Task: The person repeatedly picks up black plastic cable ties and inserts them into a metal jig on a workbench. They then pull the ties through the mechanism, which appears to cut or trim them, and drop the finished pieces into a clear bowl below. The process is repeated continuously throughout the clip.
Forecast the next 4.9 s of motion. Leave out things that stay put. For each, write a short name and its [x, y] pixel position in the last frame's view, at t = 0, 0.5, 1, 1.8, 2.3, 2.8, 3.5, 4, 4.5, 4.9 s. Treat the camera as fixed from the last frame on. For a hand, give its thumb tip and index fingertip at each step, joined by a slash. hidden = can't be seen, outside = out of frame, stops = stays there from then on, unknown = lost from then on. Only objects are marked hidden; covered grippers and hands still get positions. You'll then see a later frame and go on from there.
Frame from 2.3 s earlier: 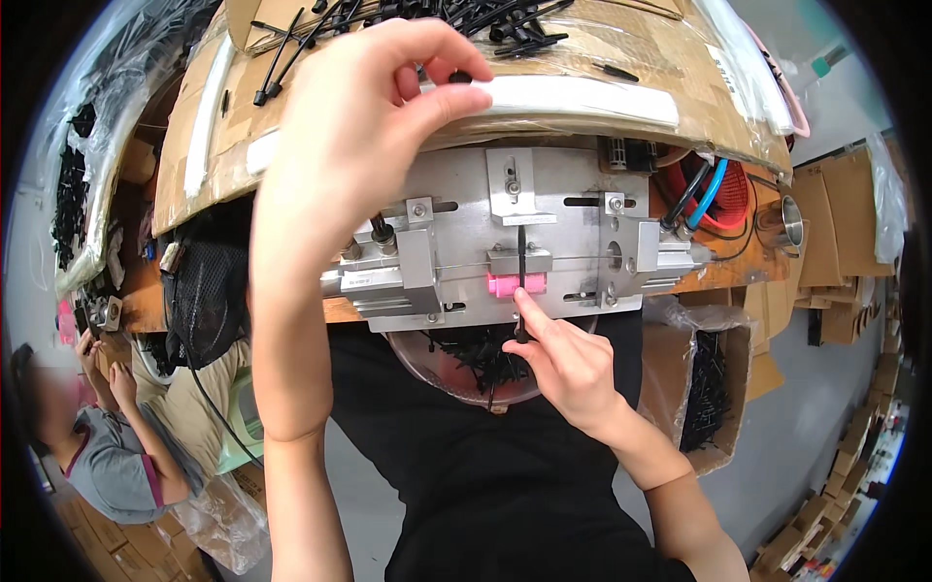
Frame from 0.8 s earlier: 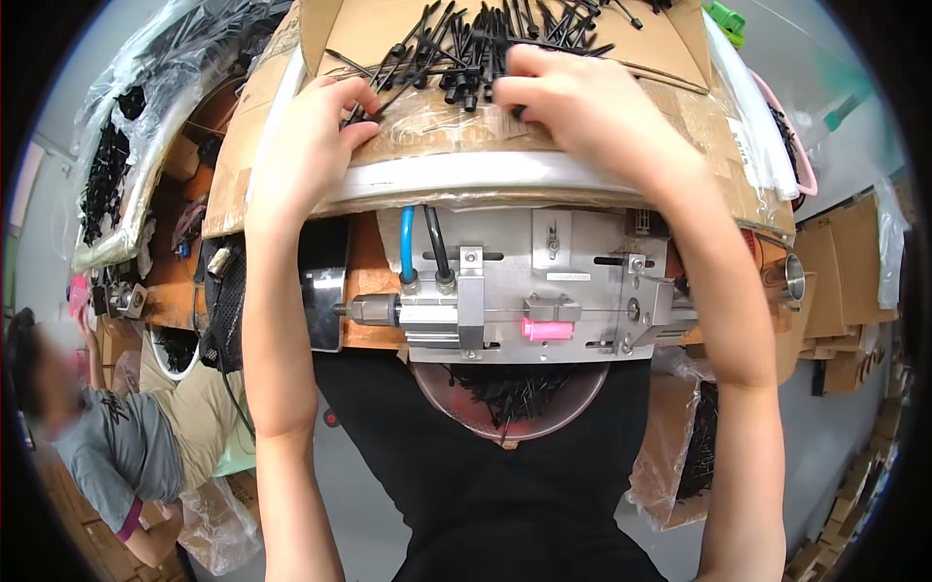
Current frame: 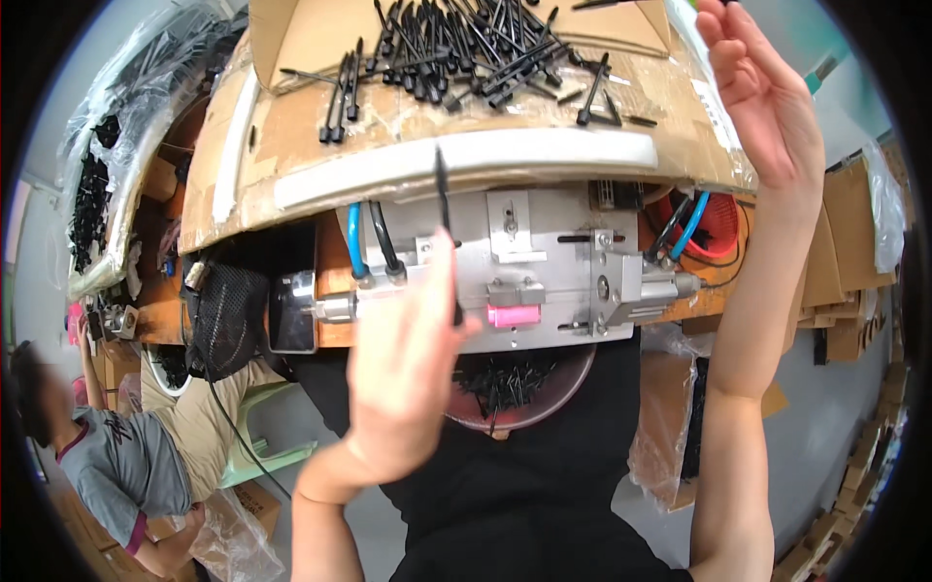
black plastic wand: [446, 226] [523, 299] [520, 326] hidden hidden hidden hidden hidden hidden hidden
black plastic wand: [641, 3] [751, 76] [552, 316] hidden hidden hidden hidden hidden hidden hidden
black plastic wand: [333, 96] [333, 96] [333, 96] [521, 307] [533, 324] hidden hidden hidden hidden hidden
black plastic wand: [594, 90] [594, 90] [594, 90] [575, 240] [558, 320] [525, 320] hidden hidden hidden hidden
black plastic wand: [344, 99] [344, 99] [344, 99] [344, 99] [344, 99] [431, 193] [535, 317] [572, 372] [562, 389] [558, 395]
left hand: [451, 317]/[447, 238] [510, 367]/[524, 307] [319, 143]/[316, 115] [504, 380]/[524, 318] [365, 140]/[357, 104] [479, 356]/[480, 288] [520, 389]/[536, 331] [556, 452]/[552, 388] [511, 430]/[516, 385] [511, 432]/[513, 390]
right hand: [744, 15]/[720, 11] [807, 147]/[776, 108] [544, 377]/[549, 326] [625, 67]/[611, 60] [547, 376]/[550, 340] [541, 377]/[552, 314] [613, 351]/[641, 292] [564, 392]/[556, 382] [559, 418]/[548, 407] [559, 423]/[537, 421]

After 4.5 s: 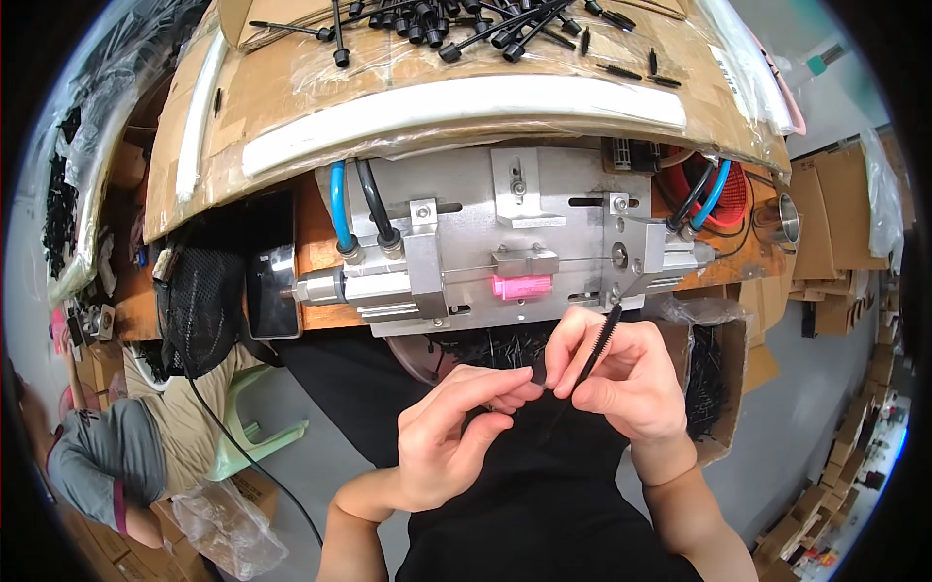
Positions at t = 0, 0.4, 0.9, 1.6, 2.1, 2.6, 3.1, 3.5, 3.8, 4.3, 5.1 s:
black plastic wand: [584, 371] [583, 381] [589, 395] hidden hidden hidden hidden hidden hidden hidden hidden
black plastic wand: hidden hidden hidden hidden [421, 29] [436, 170] [529, 267] [529, 298] hidden hidden hidden
black plastic wand: [484, 35] [484, 35] [484, 35] [484, 35] [503, 60] [757, 22] [801, 135] [551, 283] [529, 283] hidden hidden
black plastic wand: [338, 29] [338, 29] [338, 29] [338, 29] [338, 29] [338, 29] [338, 29] [338, 29] [345, 51] [518, 267] hidden
black plastic wand: hidden hidden hidden hidden hidden [584, 37] [584, 37] [584, 37] [584, 37] [606, 13] [531, 285]
black plastic wand: hidden hidden hidden hidden hidden [569, 32] [569, 32] [569, 32] [569, 32] [569, 32] [580, 60]
left hand: [517, 412]/[521, 363] [517, 416]/[519, 369] [515, 421]/[523, 373] [316, 235]/[324, 213] [433, 21]/outside [442, 293]/[457, 266] [514, 339]/[530, 278] [357, 111]/[353, 62] [342, 127]/[348, 95] [500, 349]/[521, 286] [510, 73]/[517, 49]
right hand: [578, 404]/[562, 389] [581, 412]/[551, 408] [574, 421]/[568, 436] [547, 356]/[546, 336] [502, 59]/[506, 51] [822, 96]/[768, 37] [816, 243]/[801, 186] [544, 347]/[553, 298] [529, 347]/[526, 290] outside [527, 343]/[529, 303]

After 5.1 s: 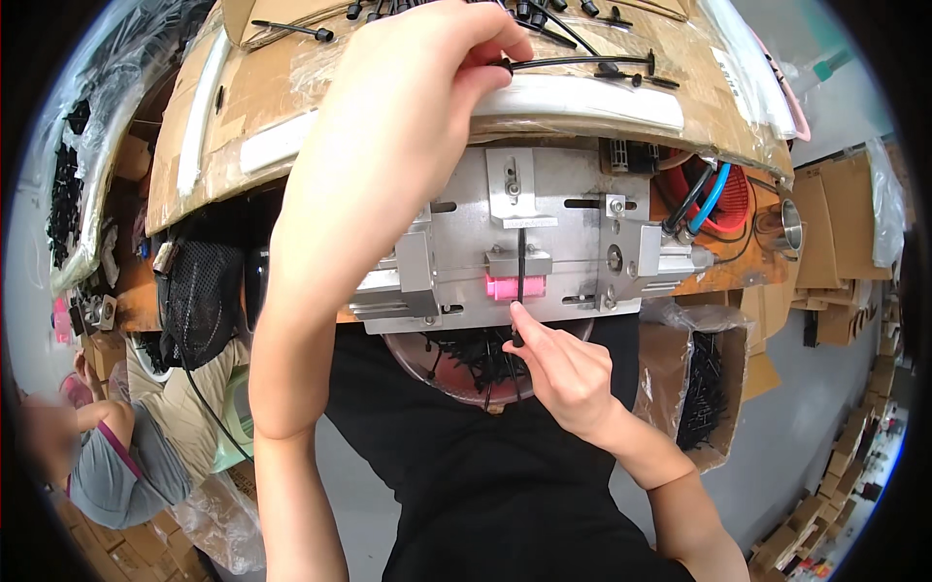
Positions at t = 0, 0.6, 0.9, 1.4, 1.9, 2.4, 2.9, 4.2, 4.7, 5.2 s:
black plastic wand: [571, 61] [519, 272] hidden hidden hidden hidden hidden hidden hidden hidden
black plastic wand: hidden hidden [714, 9] [513, 279] [508, 275] hidden hidden hidden hidden hidden
black plastic wand: hidden hidden hidden [504, 17] [330, 25] [514, 273] hidden hidden hidden hidden
black plastic wand: hidden hidden hidden hidden [503, 46] [503, 46] [503, 46] [517, 265] hidden hidden
black plastic wand: hidden hidden hidden hidden hidden hidden hidden [449, 22] [444, 31] [495, 267]
left hand: [497, 73]/[506, 50] [505, 348]/[522, 291] [497, 344]/[522, 280] [471, 11]/[462, 2] [298, 104]/[309, 70] [498, 351]/[515, 291] [483, 263]/[522, 197] [500, 341]/[518, 272] [452, 44]/[449, 21] [489, 360]/[499, 289]
right hand: [516, 342]/[517, 302] [583, 4]/outside [723, 24]/outside [507, 340]/[517, 291] [558, 259]/[544, 200] outside [563, 339]/[575, 291] outside [521, 348]/[527, 299] [548, 352]/[577, 291]

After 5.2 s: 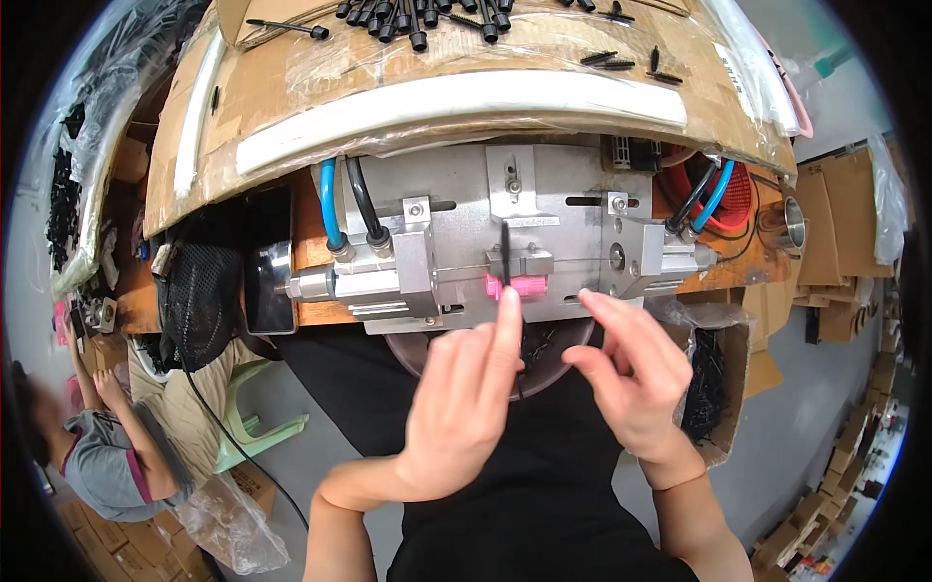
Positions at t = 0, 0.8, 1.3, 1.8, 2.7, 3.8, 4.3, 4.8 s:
black plastic wand: hidden hidden [458, 38] [523, 268] hidden hidden hidden hidden
black plastic wand: hidden hidden outside [805, 101] [525, 278] hidden hidden hidden
black plastic wand: hidden hidden hidden [475, 29] [469, 97] [524, 280] hidden hidden
black plastic wand: hidden hidden hidden hidden hidden [587, 328] [529, 282] [529, 288]
black plastic wand: hidden hidden hidden hidden hidden hidden [523, 78] [523, 199]
left hand: [498, 363]/[509, 292] [493, 28]/[489, 9] [438, 111]/[445, 57] [529, 341]/[530, 281] [456, 238]/[480, 122] [493, 198]/[520, 129] [465, 34]/[464, 14] [487, 124]/[520, 98]
right hand: [558, 355]/[588, 294] outside outside [848, 197]/[808, 126] [551, 254]/[562, 186] [572, 339]/[583, 290] [528, 351]/[521, 293] outside

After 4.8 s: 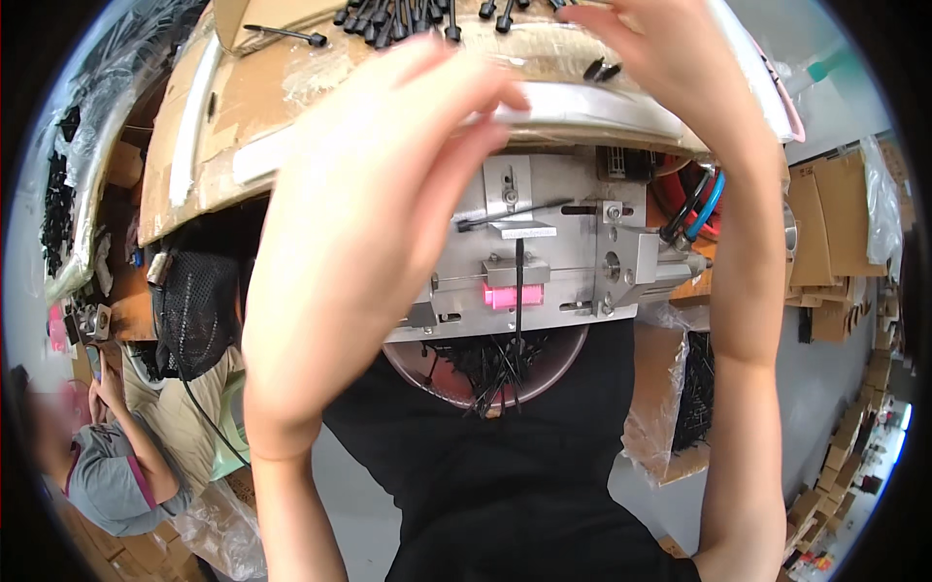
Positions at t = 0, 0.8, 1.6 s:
black plastic wand: [513, 214] hidden [512, 271]
black plastic wand: hidden outside [731, 69]
left hand: [476, 140]/[508, 114] [443, 204]/[465, 156] [509, 353]/[518, 290]
right hand: [588, 11]/outside outside [740, 67]/[705, 37]

